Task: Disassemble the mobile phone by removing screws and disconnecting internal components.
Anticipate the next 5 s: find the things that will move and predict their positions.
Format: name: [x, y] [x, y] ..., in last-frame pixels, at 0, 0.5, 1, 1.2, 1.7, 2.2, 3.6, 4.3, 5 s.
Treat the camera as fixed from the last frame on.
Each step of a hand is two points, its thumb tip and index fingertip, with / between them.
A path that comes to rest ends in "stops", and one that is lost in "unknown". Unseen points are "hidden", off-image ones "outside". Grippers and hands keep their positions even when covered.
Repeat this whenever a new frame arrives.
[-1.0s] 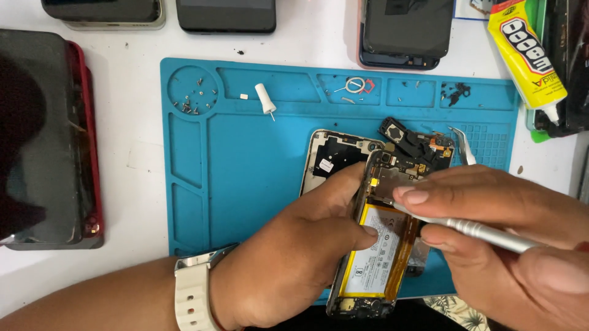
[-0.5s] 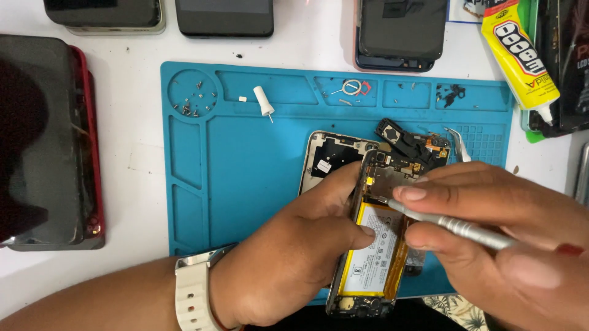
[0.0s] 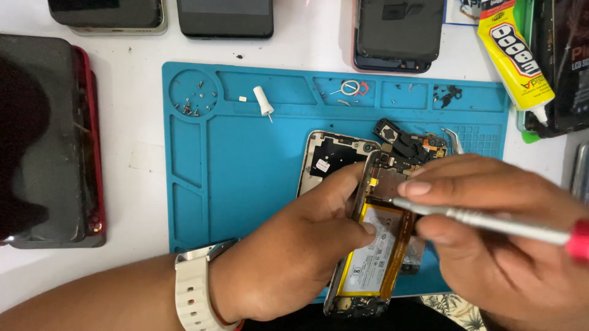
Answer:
opened phone with yellow-edged battery: [375, 235] [337, 184] [292, 143] [297, 145] [375, 203] [391, 207] [409, 206] stops
silver screwdriver with red cap: [499, 224] [463, 161] [384, 218] [411, 236] [517, 138] [505, 154] [543, 229] [522, 194] [513, 200]
metal motherboard cover plate: hidden hidden [341, 241] [352, 250] [412, 166] [400, 174] [405, 211] [408, 193] [402, 189]
left hand: [374, 237]/[412, 191] [324, 153]/[351, 113] [270, 112]/[294, 73] [270, 108]/[298, 81] [360, 181]/[393, 149] [382, 190]/[408, 157] [384, 206]/[405, 164] [388, 205]/[410, 160] [385, 197]/[408, 151]
right hand: [442, 217]/[424, 182] [416, 160]/[444, 158] [368, 248]/[383, 215] [389, 262]/[401, 246] [465, 163]/[468, 150] [439, 159]/[452, 154] [445, 214]/[479, 202] [457, 190]/[474, 181] [455, 207]/[467, 180]

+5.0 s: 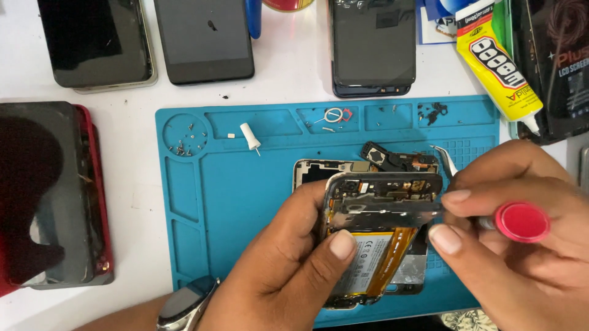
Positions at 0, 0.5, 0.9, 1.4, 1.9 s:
silver screwdriver with red cap: [495, 222] [490, 216] [533, 292] [517, 233] [496, 216]
metal motherboard cover plate: [387, 212] [383, 210] [390, 248] [390, 223] [386, 213]
right hand: [440, 229]/[448, 202] [431, 222]/[445, 194] [435, 256]/[461, 251] [434, 229]/[459, 211] [431, 222]/[453, 188]

